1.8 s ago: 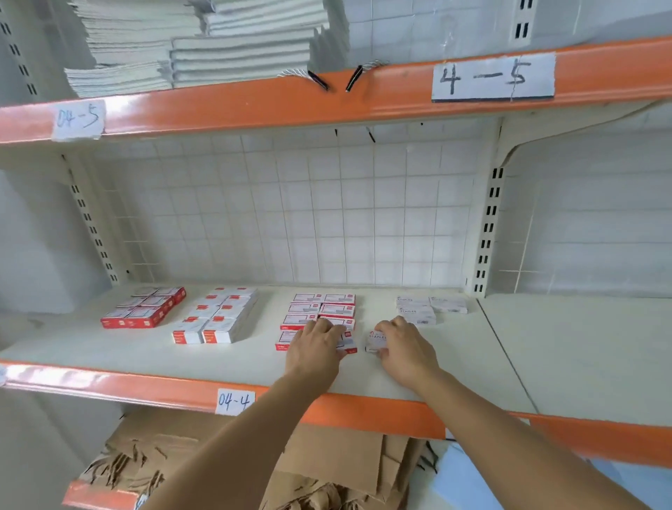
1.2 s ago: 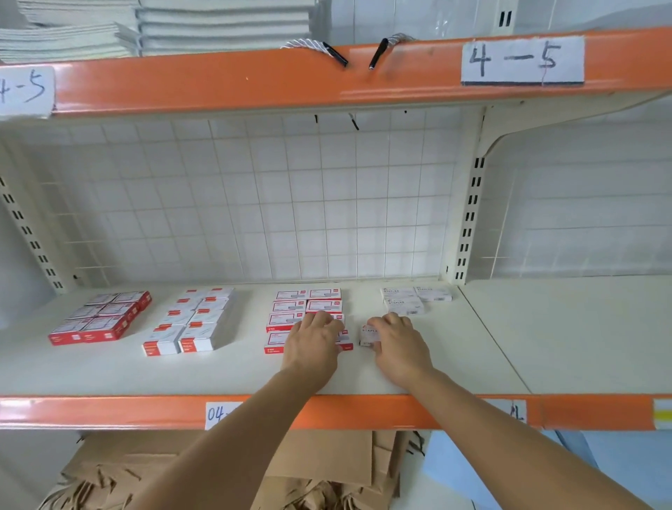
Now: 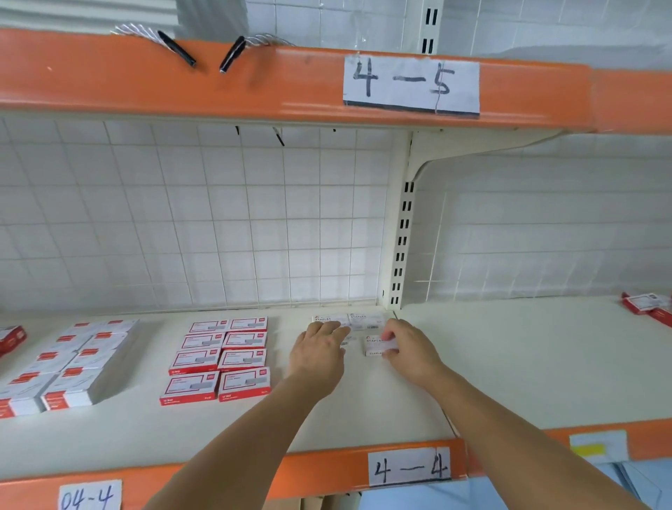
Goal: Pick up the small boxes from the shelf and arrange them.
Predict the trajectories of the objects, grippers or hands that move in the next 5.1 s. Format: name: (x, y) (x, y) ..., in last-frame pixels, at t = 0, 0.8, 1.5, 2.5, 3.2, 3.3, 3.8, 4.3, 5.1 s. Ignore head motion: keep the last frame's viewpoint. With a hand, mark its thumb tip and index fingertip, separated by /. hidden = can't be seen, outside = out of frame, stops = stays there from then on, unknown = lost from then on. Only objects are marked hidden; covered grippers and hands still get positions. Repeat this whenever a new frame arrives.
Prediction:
small white box: hidden hidden hidden hidden outside outside outside outside (640, 332)
left hand: (339, 340)/(348, 318) (328, 343)/(347, 326) (329, 342)/(349, 325) (495, 360)/(494, 340) outside outside outside outside (641, 332)/(624, 314)
right hand: (389, 347)/(384, 336) (395, 324)/(383, 325) (384, 338)/(384, 330) (549, 374)/(551, 355) outside outside outside outside outside/(667, 325)

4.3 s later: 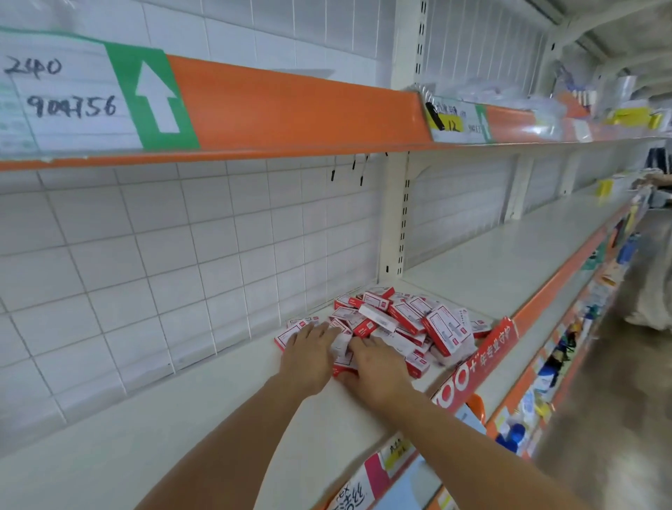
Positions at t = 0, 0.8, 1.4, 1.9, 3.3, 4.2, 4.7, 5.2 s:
small white box: (339, 343) (241, 409) outside hidden hidden outside outside outside
small red box with white label: (344, 365) (280, 404) outside outside outside outside outside hidden
left hand: (333, 346)/(338, 319) (240, 411)/(233, 384) outside unknown
right hand: (335, 366)/(346, 341) (287, 407)/(277, 380) outside outside unknown

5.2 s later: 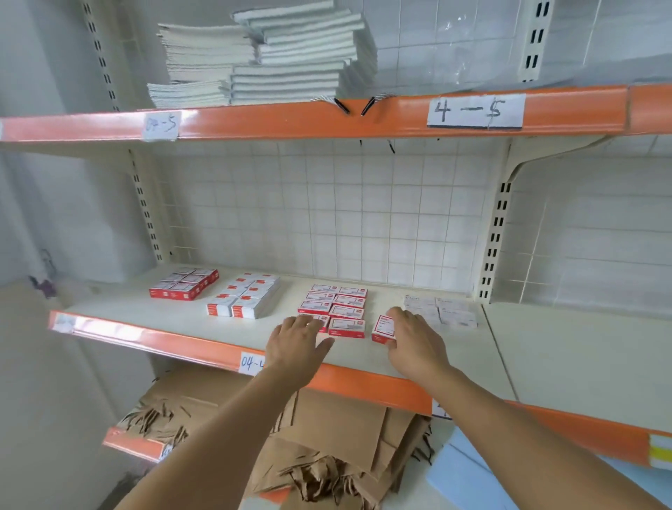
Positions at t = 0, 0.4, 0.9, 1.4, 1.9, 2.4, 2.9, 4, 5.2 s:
small red box with white label: (384, 329) (251, 339) (160, 326) (159, 304) (156, 300) stops
left hand: (331, 332)/(323, 316) (186, 358)/(184, 340) (109, 346)/(113, 331) (129, 304)/(133, 292) (138, 293)/(147, 287) (150, 286)/(159, 281) (226, 302)/(241, 292) outside outside
right hand: (392, 334)/(389, 311) (254, 344)/(257, 318) (162, 329)/(166, 309) (161, 308)/(162, 287) (153, 301)/(161, 282) (161, 294)/(174, 277) (250, 318)/(273, 300) outside outside

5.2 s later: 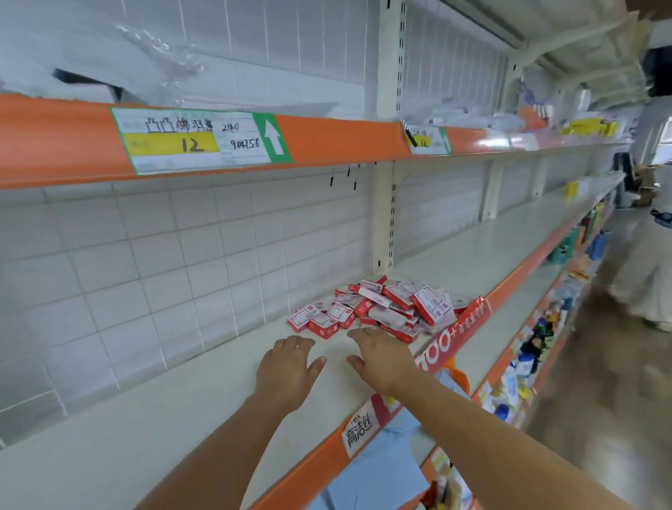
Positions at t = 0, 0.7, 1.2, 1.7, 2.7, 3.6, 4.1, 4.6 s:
flat red and white box: (303, 317) (309, 317) (298, 329) (280, 360) outside hidden hidden hidden
small red box with white label: (323, 325) (317, 322) (312, 330) (307, 344) outside hidden hidden hidden
left hand: (323, 351)/(313, 333) (307, 324)/(312, 296) (285, 337)/(298, 312) (283, 358)/(280, 340) outside unknown
right hand: (346, 351)/(347, 324) (314, 322)/(318, 308) (316, 329)/(306, 315) (313, 344)/(307, 331) outside unknown

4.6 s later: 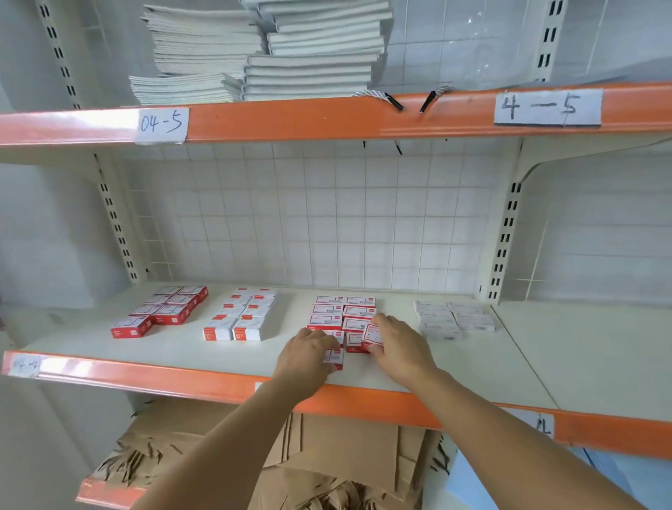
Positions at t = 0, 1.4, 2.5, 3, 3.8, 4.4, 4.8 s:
small red box with white label: (373, 334) (138, 358) (158, 324) stops
left hand: (337, 357)/(339, 337) (74, 383)/(78, 358) (121, 319)/(128, 303) (137, 319)/(146, 302) (344, 381)/(358, 350) outside outside
right hand: (370, 339)/(371, 317) (129, 363)/(138, 336) (149, 329)/(161, 306) (155, 324)/(175, 301) (374, 396)/(408, 369) outside outside

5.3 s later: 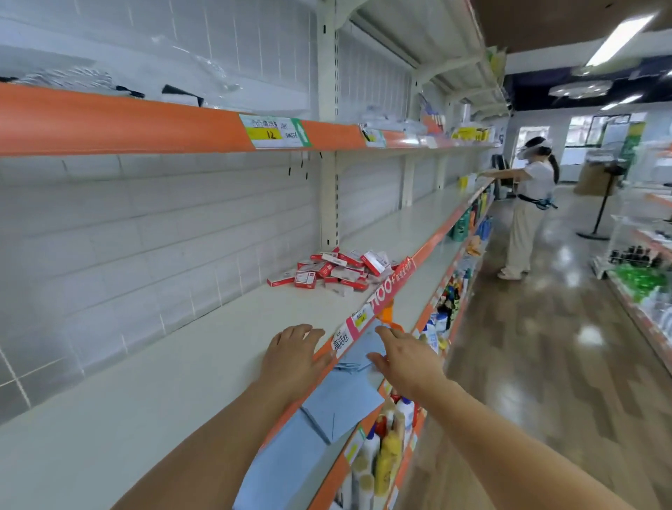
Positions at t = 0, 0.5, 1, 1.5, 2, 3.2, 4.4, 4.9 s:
small red box with white label: (306, 279) (306, 279) (310, 278) (306, 281) (291, 305) outside outside outside
small white box: hidden (341, 255) (330, 258) (325, 262) (312, 282) outside outside outside
left hand: (330, 346)/(324, 323) (330, 302)/(319, 287) (315, 285)/(306, 263) (315, 286)/(307, 270) (305, 306)/(290, 296) outside outside outside
right hand: (366, 347)/(374, 323) (360, 277)/(359, 263) (333, 258)/(330, 252) (325, 264)/(322, 254) (314, 286)/(305, 270) outside outside outside

